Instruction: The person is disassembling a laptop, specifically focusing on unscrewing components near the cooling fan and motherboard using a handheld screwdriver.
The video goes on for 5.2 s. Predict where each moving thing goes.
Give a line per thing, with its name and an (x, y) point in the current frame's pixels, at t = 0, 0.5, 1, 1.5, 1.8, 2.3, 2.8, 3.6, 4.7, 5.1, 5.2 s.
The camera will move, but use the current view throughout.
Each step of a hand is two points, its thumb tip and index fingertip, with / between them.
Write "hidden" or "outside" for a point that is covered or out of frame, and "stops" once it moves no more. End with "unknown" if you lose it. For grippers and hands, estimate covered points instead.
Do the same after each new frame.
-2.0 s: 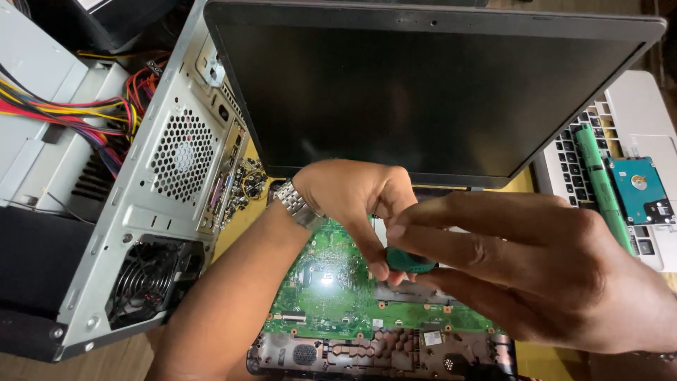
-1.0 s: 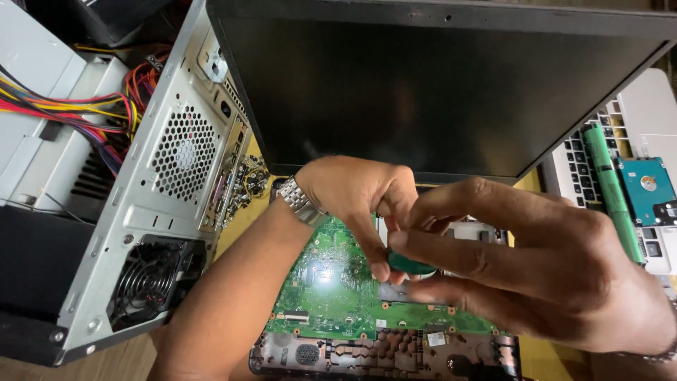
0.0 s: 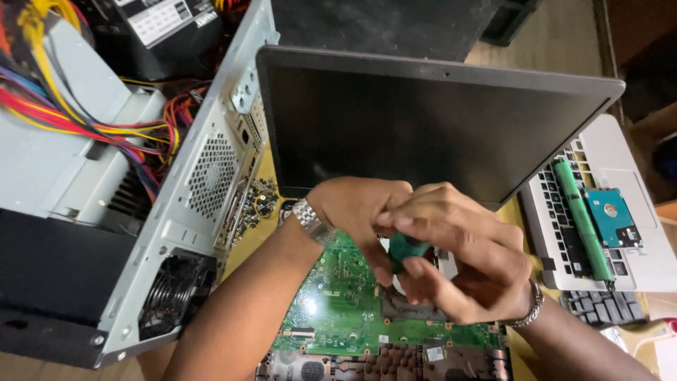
green and black screwdriver: (405, 249) (405, 266) (404, 271) (405, 266) (415, 251) (401, 258) (406, 248) (412, 242) (420, 224) (480, 201) (488, 201)
left hand: (381, 281)/(402, 264) (376, 276)/(400, 259) (372, 285)/(390, 258) (386, 279)/(391, 255) (378, 289)/(399, 263) (372, 287)/(406, 255) (374, 275)/(394, 254) (388, 288)/(410, 262) (402, 271)/(412, 242) (455, 239)/(455, 223) (462, 237)/(460, 222)
right hand: (412, 271)/(398, 235) (411, 281)/(409, 250) (416, 296)/(401, 272) (408, 296)/(396, 263) (415, 283)/(406, 266) (420, 278)/(401, 238) (408, 283)/(406, 247) (391, 254)/(390, 216) (408, 247)/(418, 187) (465, 212)/(517, 158) (471, 208)/(531, 164)

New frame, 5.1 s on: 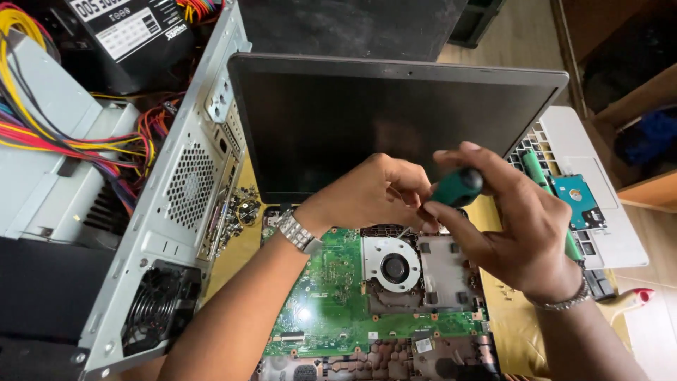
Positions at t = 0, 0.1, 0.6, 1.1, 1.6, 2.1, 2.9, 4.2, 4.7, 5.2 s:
green and black screwdriver: (446, 195) (454, 194) (458, 206) (461, 201) (461, 207) (461, 207) (455, 224) (464, 219) (462, 216) (449, 213)
left hand: (428, 233)/(427, 218) (434, 231)/(432, 217) (446, 240)/(450, 220) (450, 235)/(438, 227) (443, 240)/(437, 232) (445, 240)/(438, 234) (444, 240)/(467, 221) (447, 244)/(461, 218) (451, 243)/(459, 213) (456, 247)/(439, 222)
right hand: (433, 207)/(473, 151) (440, 202)/(487, 155) (451, 213)/(483, 171) (460, 207)/(484, 168) (460, 211)/(490, 171) (458, 212)/(488, 174) (439, 235)/(478, 205) (462, 232)/(491, 196) (479, 230)/(494, 195) (462, 229)/(483, 196)

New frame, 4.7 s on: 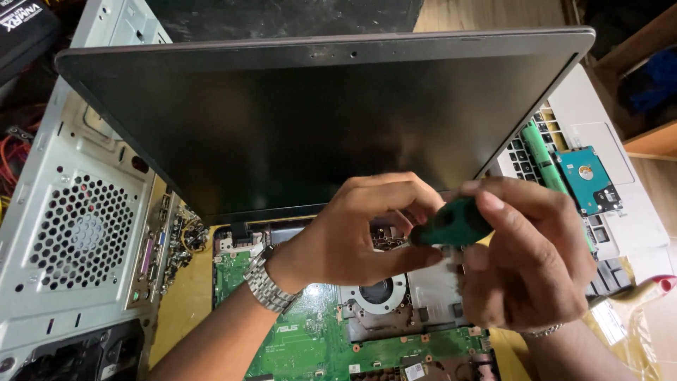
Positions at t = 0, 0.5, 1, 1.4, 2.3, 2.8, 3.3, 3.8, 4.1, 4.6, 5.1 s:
green and black screwdriver: (446, 225) (430, 222) (439, 221) (455, 228) (455, 224) (447, 228) (445, 228) (450, 213) (442, 195) (393, 167) (400, 164)
left hand: (435, 260)/(442, 224) (441, 267)/(417, 237) (417, 260)/(418, 246) (423, 262)/(443, 232) (428, 262)/(454, 222) (436, 266)/(457, 220) (432, 268)/(452, 227) (435, 256)/(442, 217) (434, 247)/(431, 210) (406, 214)/(393, 190) (419, 219)/(411, 188)
right hand: (469, 240)/(486, 198) (449, 238)/(472, 199) (429, 237)/(481, 191) (440, 230)/(485, 187) (451, 233)/(487, 186) (449, 235)/(480, 194) (446, 233)/(479, 193) (463, 255)/(482, 184) (480, 228)/(501, 178) (403, 245)/(409, 233) (447, 256)/(453, 258)

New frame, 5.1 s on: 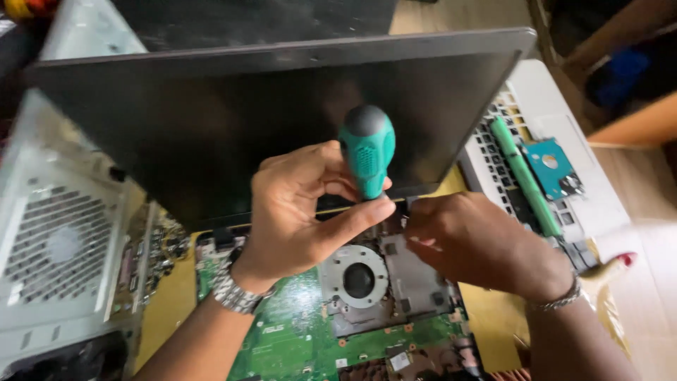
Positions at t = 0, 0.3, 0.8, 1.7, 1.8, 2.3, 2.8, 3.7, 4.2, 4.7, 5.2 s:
green and black screwdriver: (367, 161) (416, 203) (437, 233) (434, 265) (433, 267) (436, 272) (438, 273) (439, 293) (436, 314) (423, 302) (420, 287)
left hand: (388, 212)/(378, 183) (417, 250)/(410, 226) (425, 279)/(427, 250) (415, 296)/(427, 275) (418, 300)/(430, 276) (420, 306)/(435, 278) (425, 308)/(436, 279) (412, 313)/(442, 284) (412, 328)/(439, 304) (414, 329)/(417, 300) (404, 316)/(407, 288)
right hand: (424, 247)/(429, 249) (487, 234)/(488, 235) (483, 237)/(484, 231) (434, 276)/(453, 237) (435, 279)/(454, 243) (439, 282)/(461, 249) (441, 283)/(461, 251) (424, 307)/(461, 279) (424, 339)/(450, 325) (412, 343)/(437, 310) (420, 338)/(417, 312)

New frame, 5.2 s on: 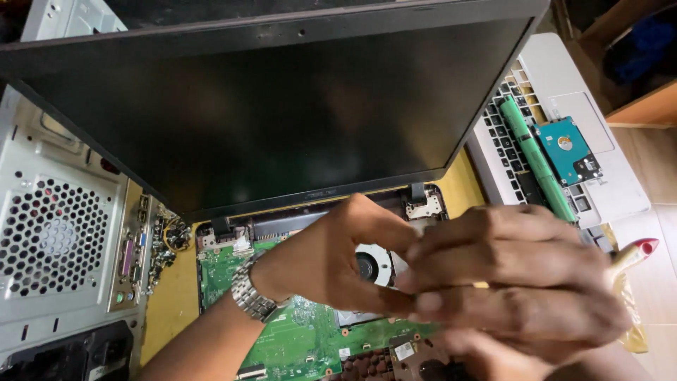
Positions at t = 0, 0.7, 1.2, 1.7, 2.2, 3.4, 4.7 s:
green and black screwdriver: (424, 282) (420, 260) (426, 255) (429, 261) (427, 266) (423, 266) (429, 258)
left hand: (407, 312)/(411, 283) (419, 300)/(425, 255) (419, 295)/(438, 259) (421, 293)/(423, 257) (411, 292)/(410, 262) (416, 307)/(416, 272) (421, 297)/(440, 246)
right hand: (422, 337)/(420, 309) (428, 289)/(421, 263) (455, 265)/(435, 242) (426, 277)/(427, 242) (416, 285)/(411, 252) (420, 291)/(423, 266) (459, 269)/(440, 243)

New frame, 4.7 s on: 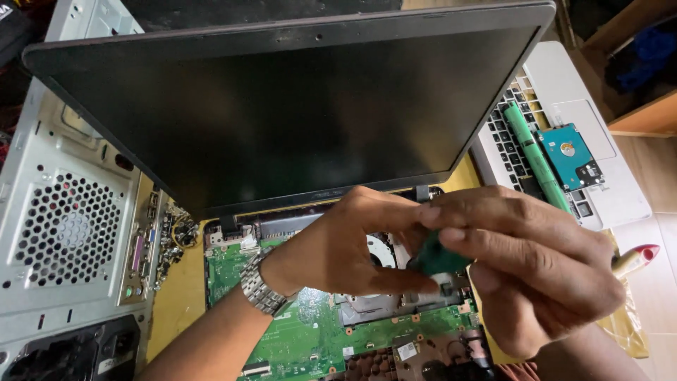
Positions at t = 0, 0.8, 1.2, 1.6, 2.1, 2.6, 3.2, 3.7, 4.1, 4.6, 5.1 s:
green and black screwdriver: (436, 257) (427, 244) (439, 246) (440, 243) (389, 173) (350, 149) (380, 162) (390, 171) (399, 174) (401, 172) (410, 164)
left hand: (427, 295)/(447, 246) (421, 287)/(412, 264) (428, 288)/(420, 263) (431, 283)/(414, 263) (407, 233)/(399, 205) (382, 212)/(376, 179) (400, 223)/(396, 194) (408, 231)/(399, 206) (411, 221)/(394, 210) (411, 217)/(396, 207) (409, 207)/(399, 203)
right hand: (465, 268)/(447, 243) (446, 260)/(441, 232) (467, 257)/(445, 227) (480, 251)/(442, 218) (463, 221)/(442, 183) (397, 263)/(404, 259) (498, 217)/(488, 218) (476, 213)/(472, 220) (466, 216)/(474, 217) (473, 222)/(471, 215) (457, 236)/(457, 221)

